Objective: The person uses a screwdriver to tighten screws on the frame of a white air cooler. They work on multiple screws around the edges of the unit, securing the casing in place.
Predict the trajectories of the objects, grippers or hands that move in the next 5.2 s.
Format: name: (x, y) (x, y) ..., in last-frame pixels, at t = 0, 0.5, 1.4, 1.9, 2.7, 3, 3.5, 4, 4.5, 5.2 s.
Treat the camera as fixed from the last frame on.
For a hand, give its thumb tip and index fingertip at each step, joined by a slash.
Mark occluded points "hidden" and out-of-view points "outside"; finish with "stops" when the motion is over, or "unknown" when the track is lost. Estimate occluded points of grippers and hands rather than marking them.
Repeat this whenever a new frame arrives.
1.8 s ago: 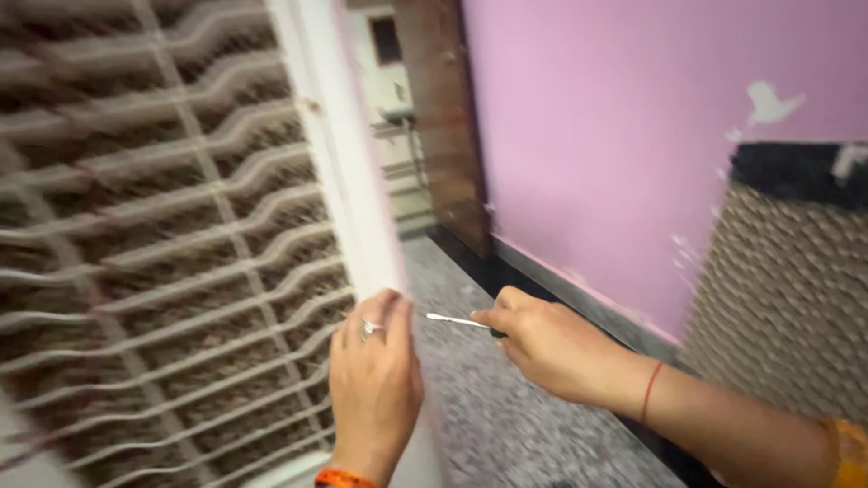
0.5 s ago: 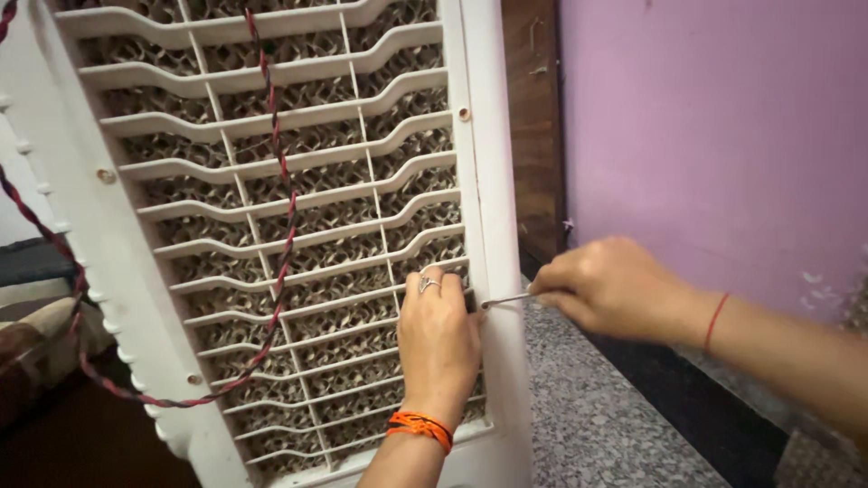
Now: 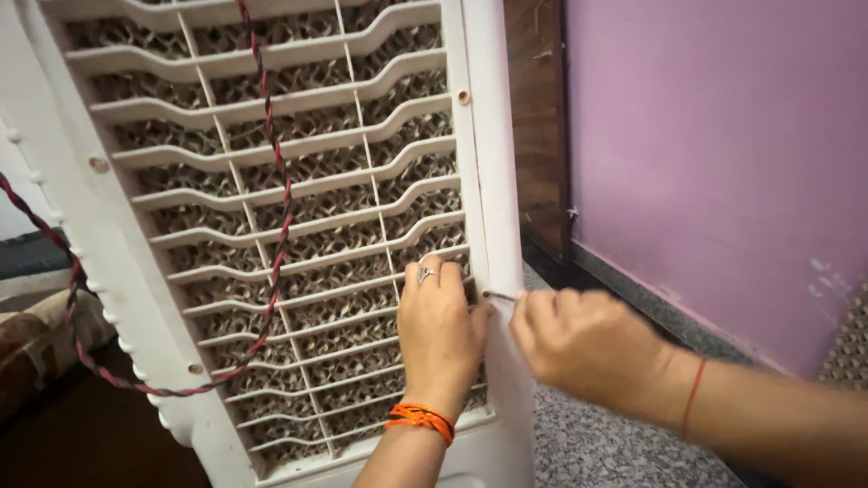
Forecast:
dark-handled screwdriver: (517, 301) (513, 274) (534, 398) (368, 471) hidden hidden hidden hidden hidden hidden
left hand: (488, 310)/(460, 282) (496, 315)/(462, 283) (455, 400)/(467, 378) (342, 448)/(350, 415) (292, 451)/(300, 441) (162, 335)/(117, 298) (199, 308)/(176, 292) (206, 319)/(164, 298) (215, 319)/(155, 305) (216, 322)/(158, 298)
right hand: (535, 320)/(537, 303) (531, 276)/(527, 264) (535, 397)/(546, 383) (403, 453)/(395, 429) (366, 447)/(356, 431) (271, 372)/(270, 358) (265, 353)/(267, 348) (245, 393)/(246, 381) (248, 419)/(241, 397) (248, 404)/(252, 388)

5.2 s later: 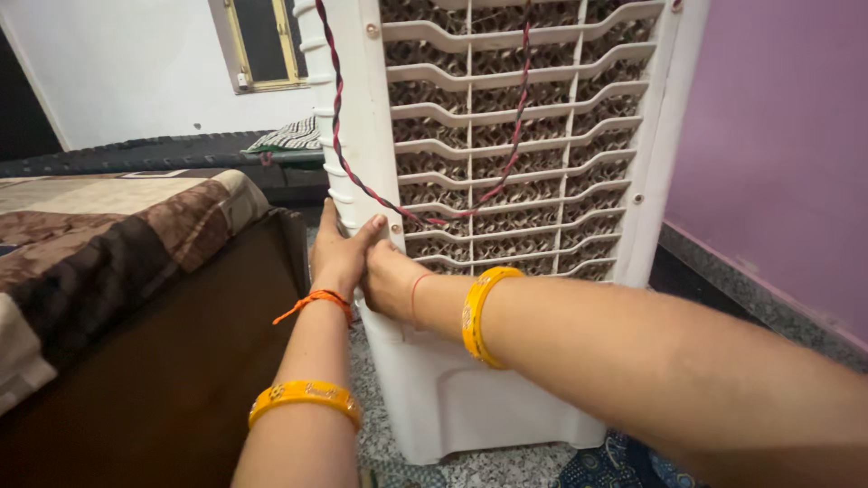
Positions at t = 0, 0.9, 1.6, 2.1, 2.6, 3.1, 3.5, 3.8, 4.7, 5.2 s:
left hand: (385, 221)/(328, 198) (385, 236)/(357, 217) (436, 343)/(335, 295) (444, 351)/(367, 310) (443, 347)/(362, 309) (436, 384)/(348, 327) (431, 340)/(336, 280) (379, 88)/(329, 8) outside outside
right hand: (394, 296)/(393, 286) (406, 302)/(408, 286) (402, 303)/(388, 283) (392, 297)/(390, 288) (448, 341)/(453, 335) (436, 364)/(438, 360) (438, 300)/(440, 299) (413, 42)/(402, 27) outside outside

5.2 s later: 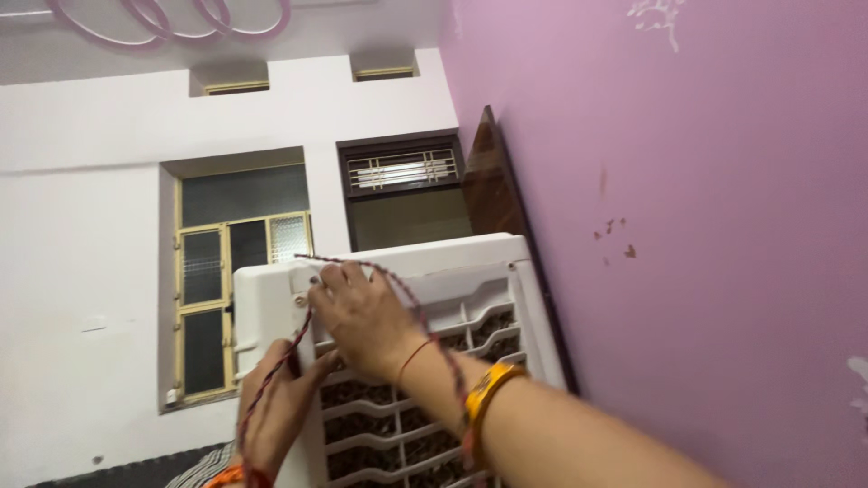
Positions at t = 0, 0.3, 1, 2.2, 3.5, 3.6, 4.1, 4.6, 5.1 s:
left hand: (331, 354)/(301, 371) (336, 357)/(306, 334) (361, 402)/(290, 295) (435, 321)/(423, 254) (432, 274)/(442, 266) (453, 293)/(463, 289) (503, 267)/(490, 268) (513, 271)/(495, 272) (497, 288)/(490, 281)
right hand: (334, 335)/(326, 297) (339, 344)/(338, 290) (342, 298)/(383, 270) (461, 314)/(456, 276) (479, 288)/(462, 259) (488, 237)/(482, 211) (499, 249)/(488, 240) (501, 248)/(488, 242) (538, 279)/(526, 254)

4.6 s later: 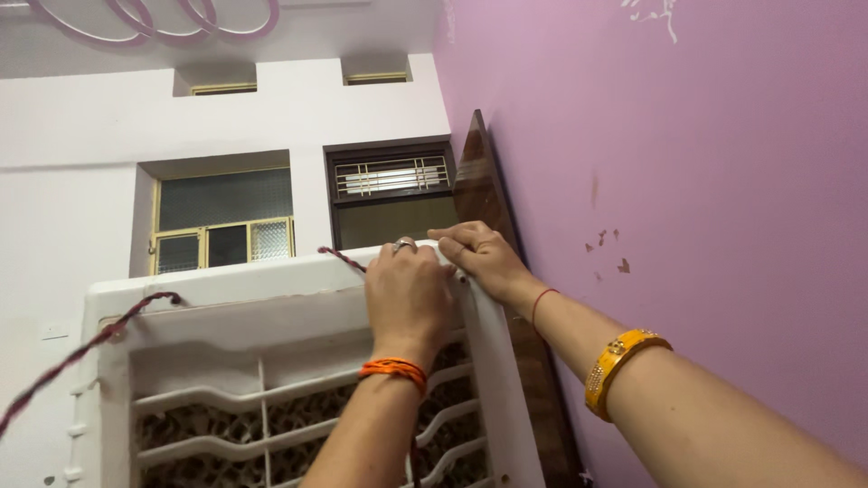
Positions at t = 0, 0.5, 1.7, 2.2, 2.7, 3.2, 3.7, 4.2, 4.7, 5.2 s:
dark-handled screwdriver: hidden hidden outside outside outside (545, 301) (517, 276) (522, 269) (523, 272) (519, 280)
left hand: (452, 265)/(432, 267) (432, 285)/(426, 277) outside outside outside (418, 291)/(428, 278) (454, 278)/(437, 272) (464, 274)/(442, 269) (464, 278)/(444, 272) (458, 251)/(429, 267)
right hand: (443, 240)/(433, 235) (480, 275)/(467, 246) outside outside outside (547, 304)/(551, 295) (517, 283)/(514, 273) (522, 276)/(532, 276) (528, 279)/(534, 275) (525, 295)/(532, 297)

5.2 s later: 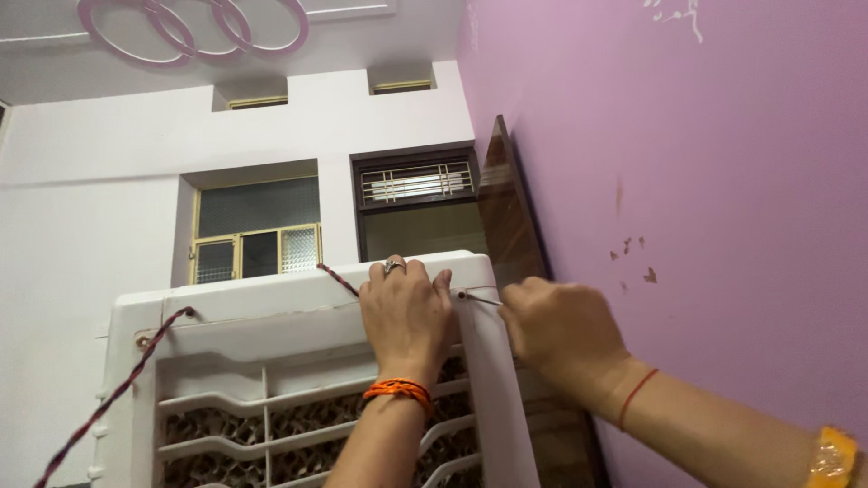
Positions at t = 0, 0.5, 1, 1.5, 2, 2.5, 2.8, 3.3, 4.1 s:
dark-handled screwdriver: (498, 304) (498, 251) (465, 249) (459, 261) (419, 241) (67, 480) outside outside outside
left hand: (449, 273)/(423, 287) (466, 299)/(428, 291) (488, 302)/(432, 278) (486, 305)/(423, 279) (434, 361)/(385, 303) outside outside outside outside
right hand: (511, 316)/(520, 317) (508, 242)/(507, 244) (476, 234)/(469, 249) (443, 266)/(467, 251) (411, 247)/(440, 264) (107, 487)/outside outside outside outside

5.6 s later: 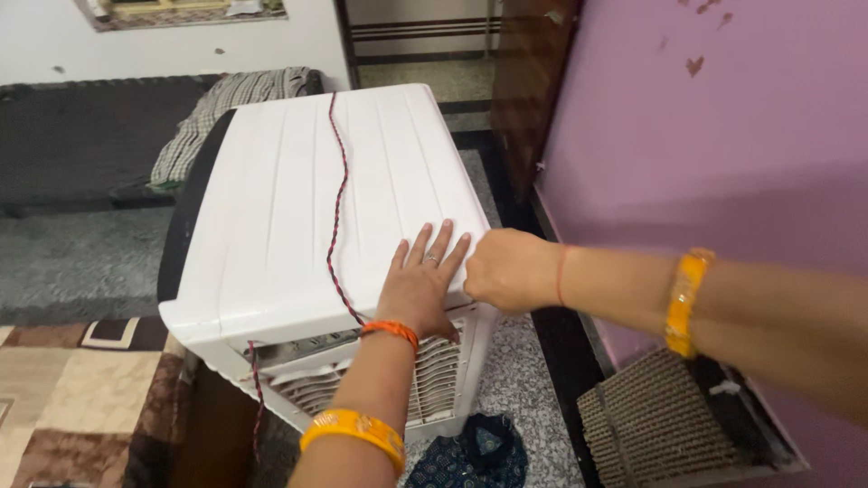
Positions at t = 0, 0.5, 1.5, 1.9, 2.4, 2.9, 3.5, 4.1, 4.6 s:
dark-handled screwdriver: hidden hidden hidden (504, 295) (505, 314) (499, 287) (521, 302) (503, 313) (493, 308)
left hand: (450, 345)/(466, 239) (465, 330)/(459, 235) (468, 332)/(467, 228) (469, 327)/(460, 222) (470, 321)/(462, 215) (469, 326)/(460, 220) (448, 307)/(465, 219) (453, 291)/(460, 215) (453, 282)/(461, 209)
right hand: (497, 296)/(502, 290) (480, 282)/(471, 266) (489, 275)/(489, 268) (507, 300)/(524, 290) (500, 315)/(517, 324) (498, 290)/(519, 282) (521, 306)/(535, 306) (505, 321)/(508, 318) (497, 317)/(501, 319)

